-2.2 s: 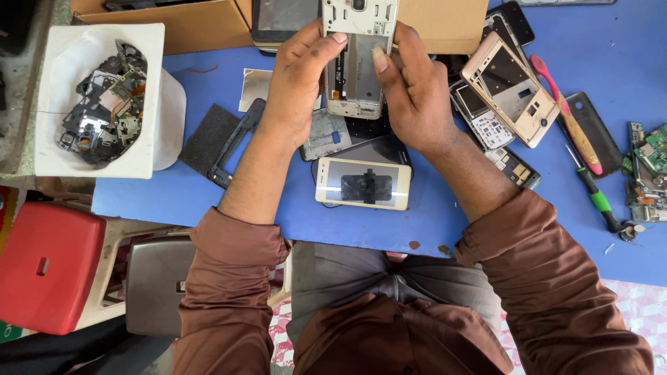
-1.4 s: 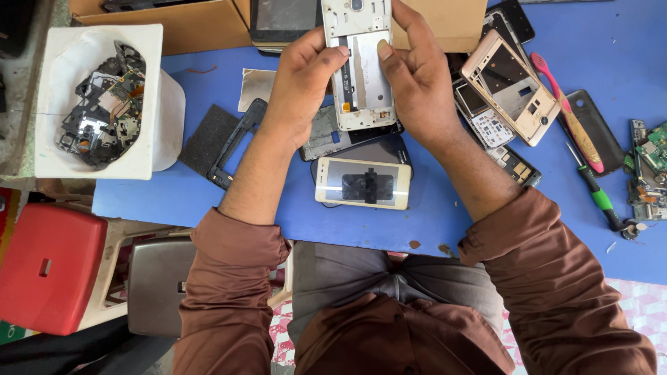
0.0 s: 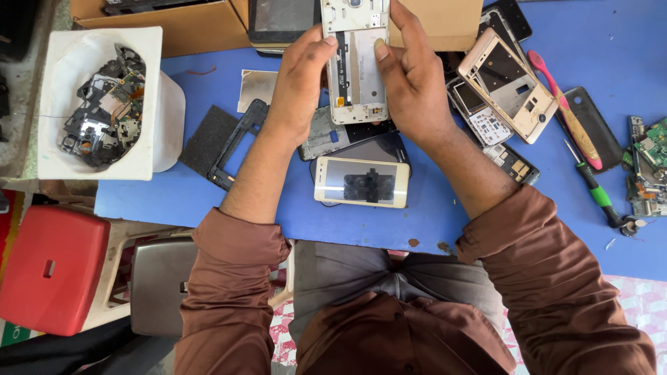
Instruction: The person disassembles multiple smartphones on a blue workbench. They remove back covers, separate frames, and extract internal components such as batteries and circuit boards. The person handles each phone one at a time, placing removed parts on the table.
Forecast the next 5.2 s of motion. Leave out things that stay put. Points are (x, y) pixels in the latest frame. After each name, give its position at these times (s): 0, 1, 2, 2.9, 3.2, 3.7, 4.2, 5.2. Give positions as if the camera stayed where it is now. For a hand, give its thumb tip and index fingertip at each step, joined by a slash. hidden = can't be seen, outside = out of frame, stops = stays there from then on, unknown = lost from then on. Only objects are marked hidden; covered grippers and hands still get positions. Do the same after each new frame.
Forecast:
white phone with exposed battery bay: (356, 58) (356, 60) (356, 60) (359, 61) (289, 52) (257, 111) (226, 170) (257, 196)
left hand: (330, 40)/(353, 35) (336, 31)/(354, 43) (329, 31)/(343, 32) (306, 29)/(338, 34) (232, 23)/(248, 32) unknown
right hand: (379, 50)/(392, 4) (373, 46)/outside (379, 45)/(378, 21) (374, 33)/(376, 10) (380, 54)/(374, 30) (357, 75)/(352, 60) (354, 103)/(351, 99) (350, 109)/(351, 108)

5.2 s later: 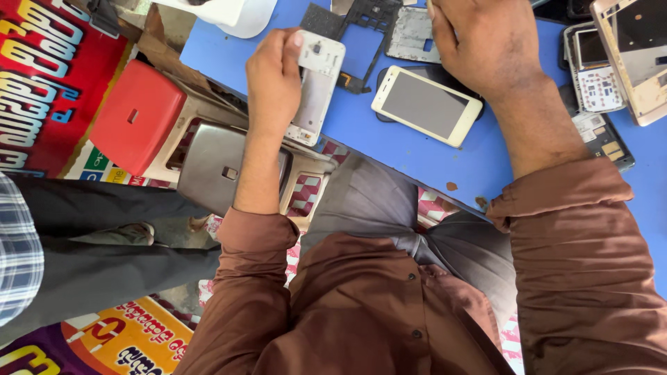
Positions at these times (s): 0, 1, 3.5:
white phone with exposed battery bay: (314, 87) (279, 81) outside
cream-white smartphone: (426, 105) (426, 105) outside
left hand: (300, 36)/(300, 37) (269, 32)/(263, 39) outside
right hand: (438, 9)/(439, 9) (439, 11)/(444, 15) outside

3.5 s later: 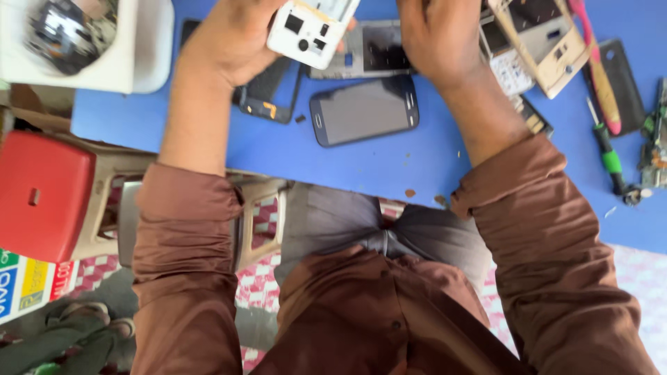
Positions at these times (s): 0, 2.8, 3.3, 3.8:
cream-white smartphone: (318, 16) outside hidden hidden
right hand: outside outside (326, 70)/(326, 3) (341, 48)/(346, 8)

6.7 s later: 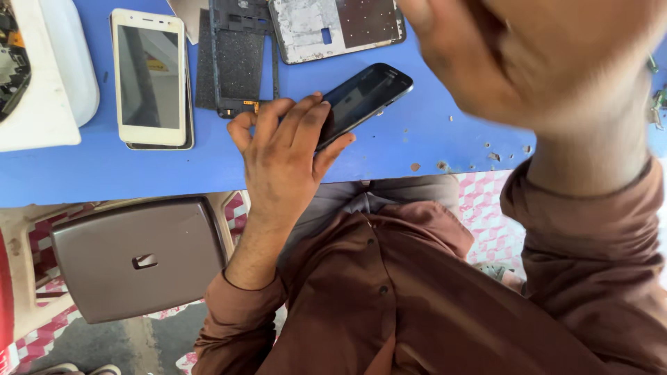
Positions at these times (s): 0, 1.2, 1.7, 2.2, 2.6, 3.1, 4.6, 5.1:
dark blue Samsung phone: (352, 104) (442, 78) outside (377, 5) outside outside (305, 8) (280, 40)
rose-gold phone frame: outside outside outside outside outside (436, 48) (412, 67) (412, 67)
grey phone chassis with dotted black panel: outside outside outside outside outside outside outside (475, 23)
left hand: (353, 136)/(320, 105) (434, 110)/(433, 82) (392, 62)/outside (402, 56)/(371, 12) (379, 39)/(362, 3) (366, 24)/outside (305, 42)/(311, 1) (298, 94)/(273, 30)
right hand: (453, 9)/(450, 7) (471, 66)/(484, 18) (533, 25)/outside outside outside (461, 65)/(479, 39) outside (540, 27)/(537, 27)

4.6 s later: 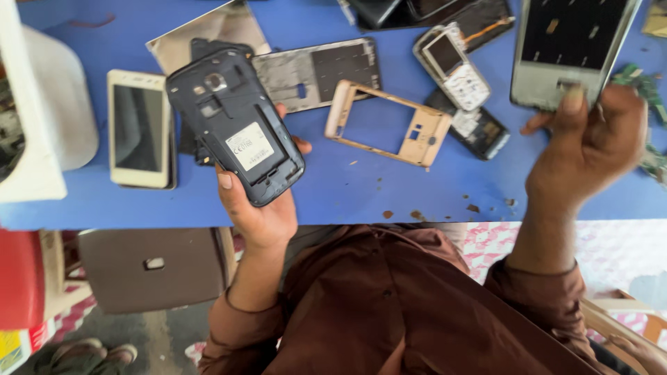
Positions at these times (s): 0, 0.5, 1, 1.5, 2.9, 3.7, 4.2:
dark blue Samsung phone: (237, 125) (217, 152) (166, 158) (310, 154) (345, 155) (329, 156) (329, 156)
grey phone chassis with dotted black panel: (568, 44) (432, 103) (435, 113) (426, 115) (464, 97) (466, 96) (460, 101)
worn silver and black phone chassis: (316, 76) (316, 76) (316, 76) (316, 76) (316, 76) (316, 76) (296, 67)
left hand: (220, 175)/(246, 113) (217, 214)/(208, 145) (188, 197)/(127, 178) (326, 190)/(273, 157) (370, 179)/(332, 140) (309, 105)/(309, 34) (306, 118)/(261, 45)
right hand: (574, 93)/(577, 96) (484, 126)/(491, 117) (484, 136)/(498, 118) (484, 137)/(489, 120) (437, 151)/(456, 125) (465, 139)/(481, 116) (471, 137)/(476, 125)

